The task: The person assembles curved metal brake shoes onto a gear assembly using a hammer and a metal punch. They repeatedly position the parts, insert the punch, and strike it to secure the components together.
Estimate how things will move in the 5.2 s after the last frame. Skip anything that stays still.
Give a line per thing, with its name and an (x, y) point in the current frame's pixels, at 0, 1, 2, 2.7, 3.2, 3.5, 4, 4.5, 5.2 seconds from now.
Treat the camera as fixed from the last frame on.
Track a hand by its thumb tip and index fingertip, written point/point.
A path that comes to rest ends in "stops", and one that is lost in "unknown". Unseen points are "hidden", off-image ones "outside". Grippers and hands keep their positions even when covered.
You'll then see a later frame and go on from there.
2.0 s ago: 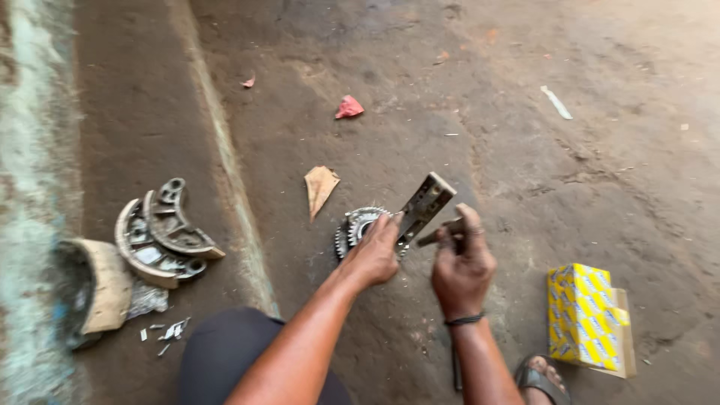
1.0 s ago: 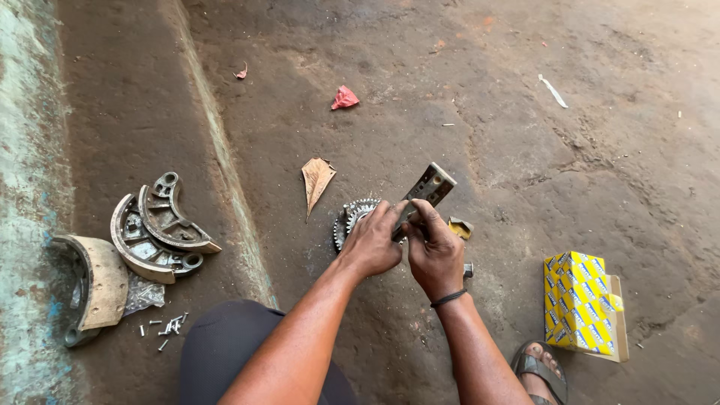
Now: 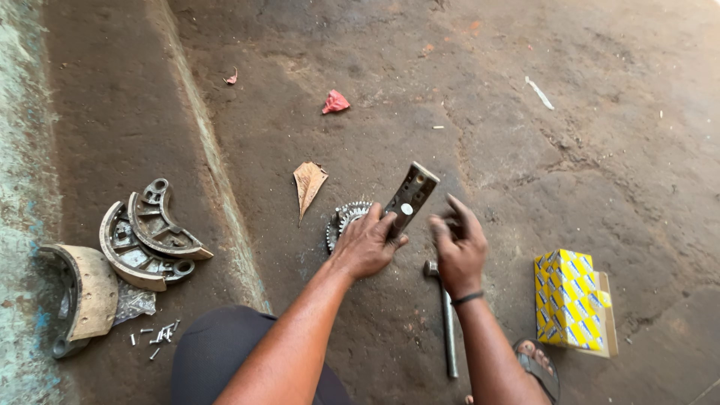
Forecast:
steel-handled hammer: (447, 309) (498, 211) (459, 235) (463, 231) (465, 215) (451, 211) stops
cylindrical metal punch: (399, 222) (402, 221) (396, 222) (381, 210) (377, 211) (389, 201) (382, 207) (387, 211) (392, 214)
left hand: (406, 239)/(399, 227) (408, 239)/(403, 221) (408, 240)/(402, 222) (399, 229)/(390, 216) (396, 232)/(388, 219) (398, 230)/(389, 216) (395, 222)/(389, 209) (405, 219)/(405, 212) (400, 232)/(396, 225)
right hand: (438, 220)/(448, 201) (484, 201)/(484, 190) (441, 225)/(450, 204) (450, 214)/(453, 203) (451, 192)/(454, 182) (433, 191)/(434, 179) (427, 191)/(430, 180) (428, 190)/(433, 179) (432, 194)/(436, 187)

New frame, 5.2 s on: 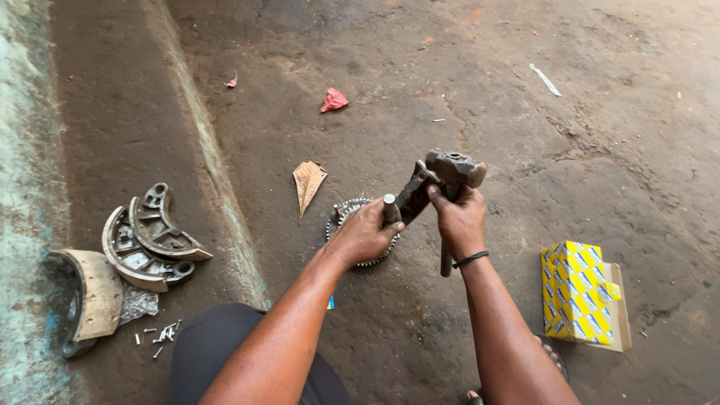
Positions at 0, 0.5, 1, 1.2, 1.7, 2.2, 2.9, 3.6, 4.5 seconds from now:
steel-handled hammer: (450, 205) (483, 217) (456, 215) (465, 212) (454, 238) (458, 237) (439, 214) (449, 221) (470, 235)
cylindrical metal punch: (391, 210) (391, 209) (391, 210) (392, 208) (403, 221) (375, 207) (372, 205) (383, 213) (392, 213)
left hand: (400, 228)/(396, 221) (401, 223)/(393, 215) (400, 223)/(395, 211) (399, 224)/(395, 211) (408, 231)/(406, 217) (390, 219)/(390, 200) (388, 214)/(385, 205) (392, 227)/(387, 213) (399, 227)/(394, 216)
right hand: (432, 189)/(436, 181) (439, 198)/(454, 184) (415, 196)/(427, 190) (415, 179)/(422, 170) (418, 212)/(426, 207) (445, 193)/(452, 210) (414, 179)/(422, 191) (427, 186)/(434, 201) (427, 195)/(428, 182)

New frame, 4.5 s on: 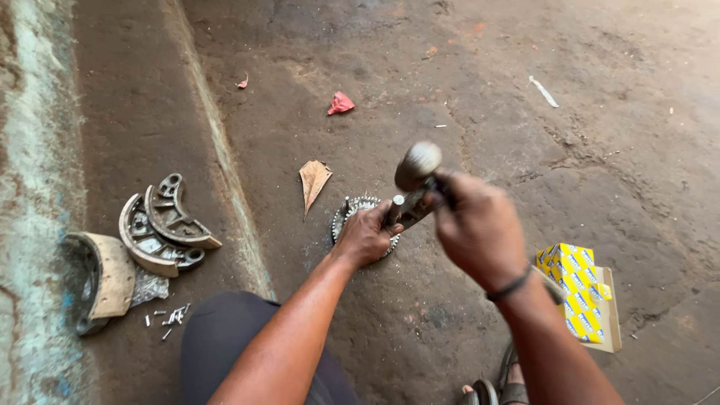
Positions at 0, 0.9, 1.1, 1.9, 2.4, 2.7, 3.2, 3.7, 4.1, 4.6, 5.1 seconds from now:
curved metal brake shoe with tan lining: (415, 208) (415, 211) (414, 211) (424, 201) (418, 205) (401, 197) (410, 205) stops
steel-handled hammer: (469, 218) (468, 208) (466, 207) (453, 234) (459, 232) (469, 224) (455, 292) (438, 309) (438, 309) (439, 310) (468, 280)
cylindrical metal punch: (394, 211) (389, 209) (388, 216) (391, 220) (390, 216) (374, 210) (379, 217) (383, 216) (392, 215) stops
right hand: (429, 191)/(430, 179) (449, 191)/(452, 173) (444, 192)/(447, 173) (415, 212)/(416, 192) (430, 224)/(422, 204) (452, 214)/(452, 198) (447, 244)/(459, 229) (428, 195)/(429, 175) (427, 195)/(428, 174) (419, 284)/(439, 280) (449, 245)/(451, 256)

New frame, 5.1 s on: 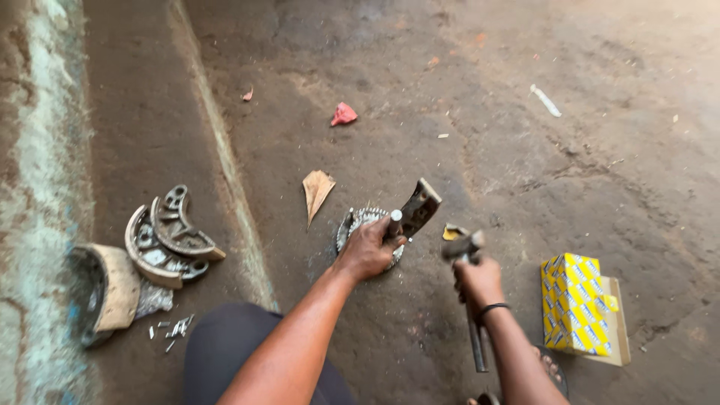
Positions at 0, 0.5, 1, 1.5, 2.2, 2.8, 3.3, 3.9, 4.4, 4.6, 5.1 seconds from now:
curved metal brake shoe with tan lining: (415, 213) (406, 222) (418, 213) (413, 220) (413, 213) (409, 215) (410, 226) (416, 221) (389, 202) (382, 205) (364, 206)
steel-handled hammer: (471, 291) (460, 240) (523, 199) (472, 228) (484, 221) (480, 219) (462, 239) (473, 244) (448, 310) (449, 302) (449, 302)
cylindrical metal punch: (394, 225) (393, 232) (399, 227) (392, 220) (384, 216) (384, 222) (393, 230) (396, 227) (358, 201) (350, 206) (336, 204)
left hand: (403, 240)/(397, 231) (406, 239)/(402, 231) (404, 240)/(403, 229) (399, 238)/(395, 229) (399, 231)/(396, 228) (396, 235)/(390, 229) (401, 239)/(399, 225) (401, 233)/(396, 225) (376, 210)/(370, 214) (369, 207)/(366, 211) (350, 199)/(365, 199)
right hand: (453, 255)/(455, 267) (422, 229)/(427, 212) (454, 211)/(450, 184) (450, 214)/(457, 191) (465, 209)/(472, 193) (457, 208)/(463, 192) (428, 225)/(432, 204) (445, 229)/(451, 222) (447, 285)/(452, 281) (416, 257)/(416, 250) (396, 258)/(396, 255)

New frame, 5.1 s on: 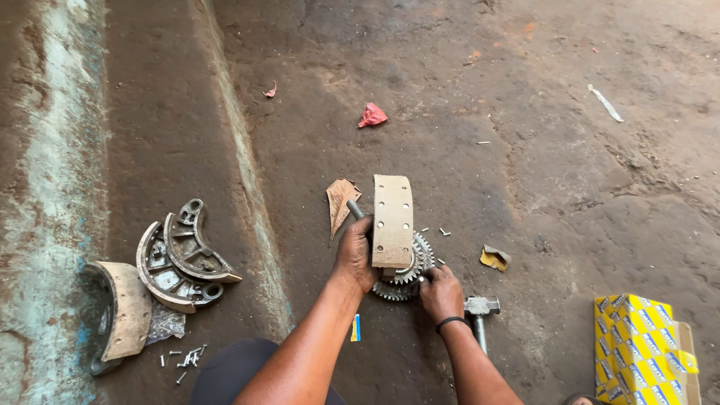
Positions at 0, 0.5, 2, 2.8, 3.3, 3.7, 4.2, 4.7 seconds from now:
curved metal brake shoe with tan lining: (393, 222) (387, 217) (397, 208) (407, 280) (390, 260) (398, 262) (402, 261) (406, 263)
cylindrical metal punch: (362, 218) (354, 218) (351, 211) (364, 213) (333, 204) (339, 208) (345, 217) (352, 216)
left hand: (377, 214)/(394, 214) (370, 215)/(378, 214) (356, 198)/(366, 216) (356, 199)/(379, 219) (318, 186)/(345, 207) (325, 192)/(351, 209) (331, 198)/(355, 214) (341, 196)/(363, 216)
right hand: (424, 275)/(423, 270) (458, 244)/(453, 238) (431, 234)/(422, 238) (444, 261)/(421, 278) (449, 263)/(443, 274) (460, 247)/(440, 249) (428, 273)/(432, 249) (428, 273)/(433, 256)

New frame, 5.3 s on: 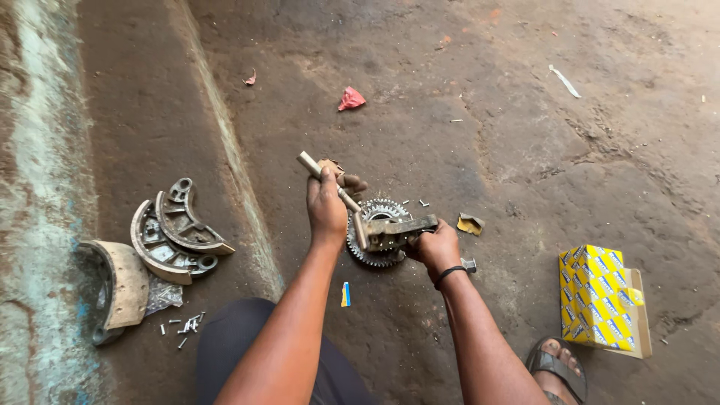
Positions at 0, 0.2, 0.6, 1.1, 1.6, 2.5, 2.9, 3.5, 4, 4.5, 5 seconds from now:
curved metal brake shoe with tan lining: (393, 231) (394, 227) (395, 224) (390, 236) (395, 227) (398, 229) (398, 224) (401, 227) (406, 227) stops
cylindrical metal punch: (328, 182) (329, 188) (355, 200) (366, 193) (455, 221) (442, 223) (411, 257) (422, 224) (422, 219) stops
left hand: (325, 171)/(336, 170) (329, 181)/(330, 166) (368, 192)/(368, 192) (378, 193)/(375, 189) (376, 186)/(370, 190) (382, 190)/(373, 192) (384, 194)/(377, 193) (391, 205)/(383, 198) (389, 223)/(383, 226) (392, 226)/(389, 218) (386, 228)/(387, 220)
right hand: (415, 237)/(416, 223) (415, 236)/(416, 221) (410, 234)/(414, 224) (359, 199)/(360, 182) (456, 205)/(473, 188) (444, 216)/(457, 190) (415, 256)/(411, 230) (417, 220)/(425, 197) (413, 218)/(419, 200) (413, 218)/(419, 198) (418, 214)/(426, 194)

